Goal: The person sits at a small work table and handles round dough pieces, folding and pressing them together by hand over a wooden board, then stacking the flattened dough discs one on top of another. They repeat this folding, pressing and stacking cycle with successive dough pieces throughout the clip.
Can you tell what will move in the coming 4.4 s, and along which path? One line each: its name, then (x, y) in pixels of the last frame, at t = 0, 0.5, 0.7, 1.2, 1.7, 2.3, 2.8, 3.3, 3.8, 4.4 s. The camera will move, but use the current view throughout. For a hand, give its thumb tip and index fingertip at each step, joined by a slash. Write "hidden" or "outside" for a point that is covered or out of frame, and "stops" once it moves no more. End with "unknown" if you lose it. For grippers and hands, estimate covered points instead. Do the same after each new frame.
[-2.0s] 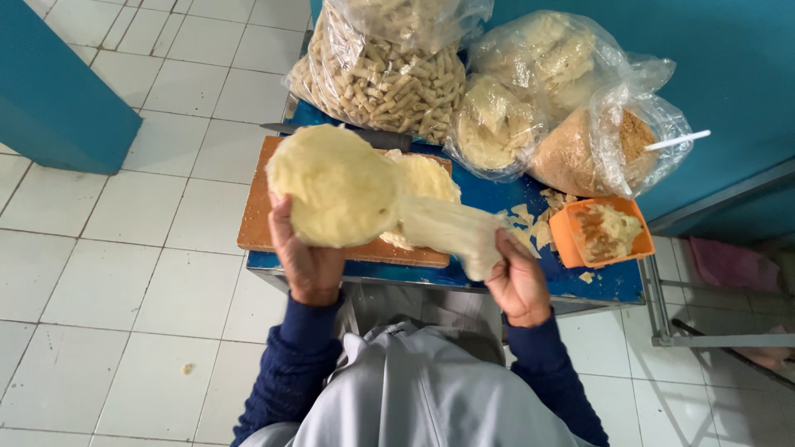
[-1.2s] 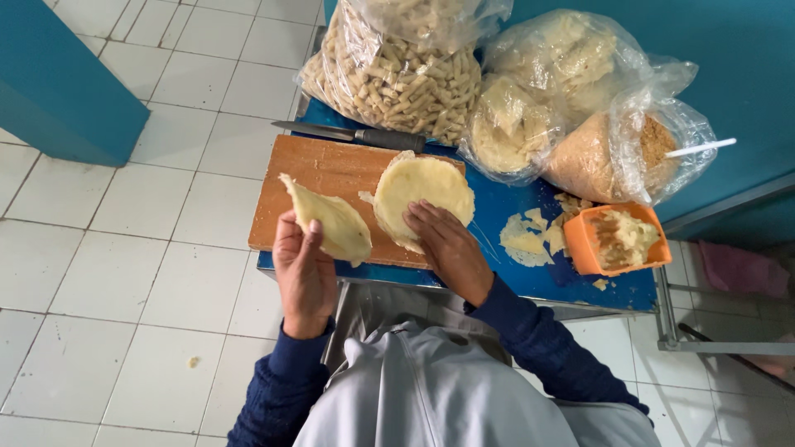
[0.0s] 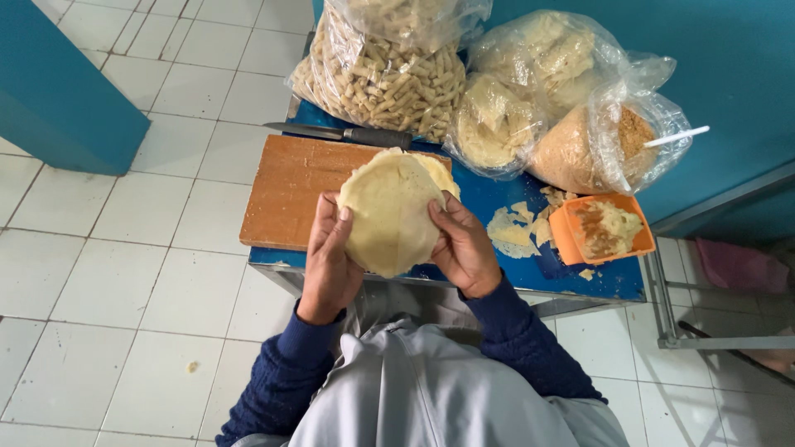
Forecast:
stack of thin round dough wrappers: (383, 214) (350, 216) (313, 209) (287, 184) (386, 168) (425, 182) (427, 195) (402, 187) (371, 174) (404, 178)
thin round dough wrapper: (411, 209) (444, 236) (499, 230) (413, 196) (416, 236) stops
thin round dough wrapper: hidden hidden hidden hidden hidden hidden (456, 184) (452, 194) (446, 200) (443, 197)
left hand: (346, 208)/(353, 202) (300, 208)/(309, 203) (267, 211)/(274, 202) (241, 211)/(257, 181) (346, 175)/(369, 147) (429, 206)/(420, 159) (419, 211)/(434, 185) (384, 197)/(389, 163) (344, 188)/(344, 153) (389, 196)/(372, 151)
right hand: (435, 200)/(419, 188) (492, 233)/(476, 225) (528, 218)/(515, 206) (424, 233)/(407, 213) (415, 225)/(418, 198) (441, 204)/(435, 208) (457, 192)/(452, 179) (479, 198)/(474, 190) (491, 212)/(483, 205) (475, 217)/(445, 202)

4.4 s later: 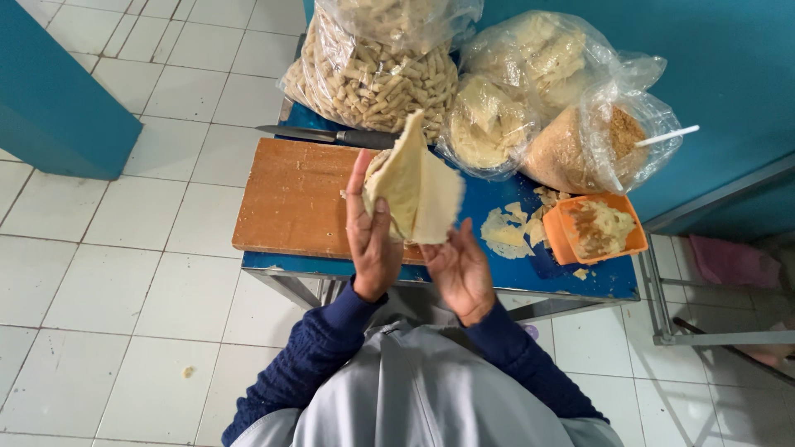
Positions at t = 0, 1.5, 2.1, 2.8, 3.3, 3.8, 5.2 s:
stack of thin round dough wrappers: (397, 180) (370, 166) (359, 184) (318, 224) (314, 226) (325, 209) (350, 191)
thin round dough wrapper: (437, 199) (441, 194) (455, 199) (493, 127) (403, 193) (416, 191) (416, 191)
left hand: (383, 198)/(365, 153) (350, 182)/(305, 136) (321, 189)/(300, 143) (280, 188)/(287, 182) (285, 239)/(268, 205) (293, 209)/(302, 208) (340, 179)/(345, 174)
right hand: (470, 218)/(440, 203) (454, 206)/(448, 199) (498, 198)/(478, 188) (491, 148)/(485, 147) (406, 235)/(391, 200) (326, 245)/(327, 222) (398, 185)/(377, 169)

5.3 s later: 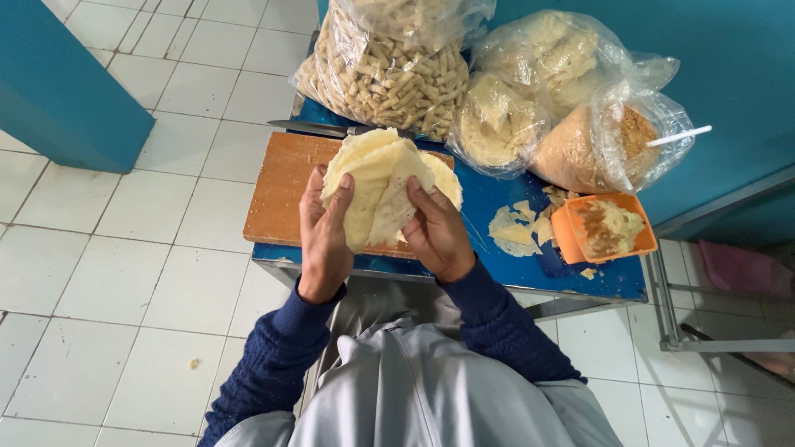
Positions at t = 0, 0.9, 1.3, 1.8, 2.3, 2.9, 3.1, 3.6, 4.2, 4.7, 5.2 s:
stack of thin round dough wrappers: (361, 184) (303, 209) (310, 227) (353, 230) (373, 247) (372, 226) (361, 221) (307, 217) (329, 225) (359, 215) (385, 217)
thin round dough wrapper: (401, 189) (510, 189) (410, 191) (414, 182) (414, 182) (414, 182) (414, 182) (414, 182) hidden hidden hidden
thin round dough wrapper: hidden hidden hidden hidden hidden (416, 222) (429, 222) (533, 179) (412, 191) (408, 185) (408, 185)
left hand: (347, 177)/(356, 168) (267, 198)/(276, 174) (250, 213)/(278, 191) (339, 242)/(337, 231) (375, 244)/(368, 237) (354, 232)/(354, 217) (325, 232)/(325, 205) (281, 219)/(282, 200) (303, 226)/(306, 216) (390, 248)/(385, 233) (396, 235)/(382, 218)
right hand: (414, 180)/(392, 167) (536, 180)/(522, 172) (423, 224)/(399, 202) (380, 239)/(377, 216) (396, 244)/(393, 240) (440, 229)/(431, 219) (469, 225)/(464, 220) (555, 174)/(549, 165) (430, 242)/(418, 225) (376, 238)/(385, 227) (403, 212)/(396, 219)

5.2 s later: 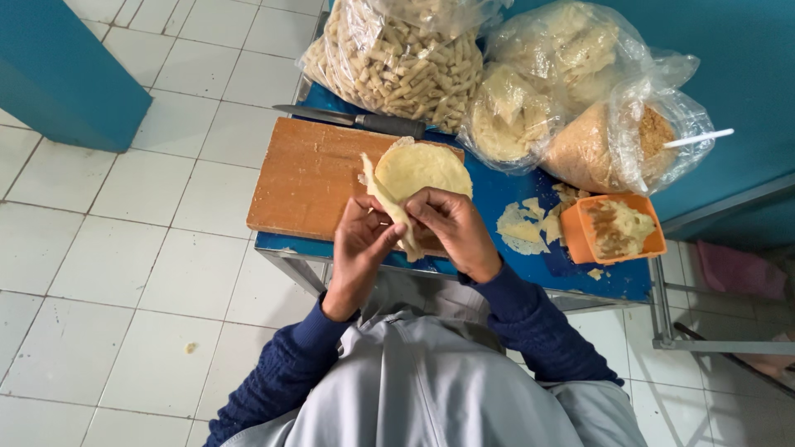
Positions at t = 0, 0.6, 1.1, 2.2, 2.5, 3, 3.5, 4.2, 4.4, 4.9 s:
stack of thin round dough wrappers: (390, 209) (460, 204) (473, 223) (479, 217) (481, 210) (477, 213) (465, 221) (484, 219) (484, 221) (469, 236)
left hand: (401, 228)/(387, 210) (446, 203)/(447, 202) (470, 222)/(467, 220) (467, 212)/(472, 213) (471, 214)/(476, 216) (477, 227)/(476, 226) (474, 226)/(476, 221) (477, 239)/(479, 229) (468, 230)/(464, 229) (464, 214)/(470, 205)
right hand: (409, 204)/(401, 211) (468, 199)/(478, 190) (487, 218)/(493, 214) (491, 213)/(501, 202) (488, 225)/(499, 213) (498, 228)/(500, 226) (488, 238)/(486, 238) (495, 218)/(505, 200) (517, 203)/(503, 206) (515, 209)/(506, 205)

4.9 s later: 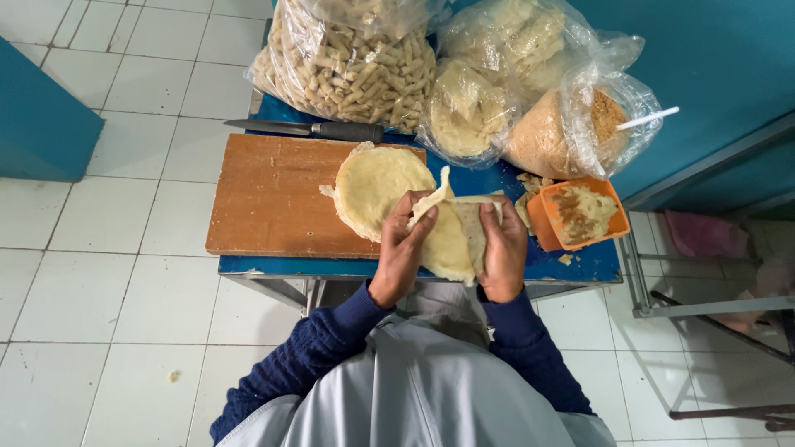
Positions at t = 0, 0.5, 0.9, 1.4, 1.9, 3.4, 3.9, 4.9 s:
stack of thin round dough wrappers: (442, 233) (441, 237) (421, 223) (400, 208) (393, 203) (308, 205) (354, 210) (362, 207)
thin round dough wrapper: (477, 226) (472, 222) (468, 209) (455, 216) (441, 224) (388, 190) (371, 188) (371, 188)
left hand: (435, 212)/(440, 203) (436, 220)/(448, 203) (401, 214)/(412, 198) (363, 205)/(357, 181) (348, 194)/(360, 168) (303, 207)/(306, 193) (371, 232)/(355, 213) (386, 230)/(377, 227)
right hand: (485, 202)/(476, 198) (452, 209)/(465, 197) (477, 201)/(466, 192) (475, 204)/(462, 190) (473, 209)/(460, 200) (386, 233)/(368, 205) (386, 225)/(385, 220) (392, 229)/(391, 215)

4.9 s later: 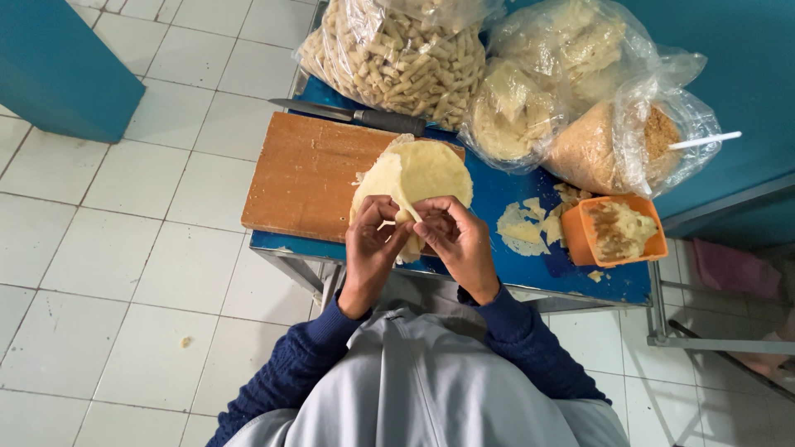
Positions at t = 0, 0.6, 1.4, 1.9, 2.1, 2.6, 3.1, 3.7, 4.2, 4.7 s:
stack of thin round dough wrappers: (391, 199) (390, 202) (393, 211) (422, 195) (468, 193) (473, 212) (488, 205) (471, 217) (482, 217) (469, 229)
thin round dough wrapper: hidden hidden hidden hidden (501, 191) (500, 215) (505, 205) (503, 221) (495, 222) (495, 224)
left hand: (412, 224)/(403, 220) (407, 225)/(398, 221) (401, 226)/(395, 213) (428, 227)/(420, 218) (465, 206)/(455, 192) (469, 191)/(463, 195) (476, 200)/(478, 193) (463, 187)/(461, 193) (473, 214)/(470, 211) (459, 197)/(453, 204)
right hand: (419, 224)/(419, 210) (415, 224)/(419, 220) (431, 214)/(429, 217) (444, 204)/(451, 200) (514, 177)/(521, 183) (519, 202)/(518, 205) (505, 190)/(515, 177) (526, 206)/(517, 199) (476, 219)/(505, 184) (512, 200)/(507, 197)

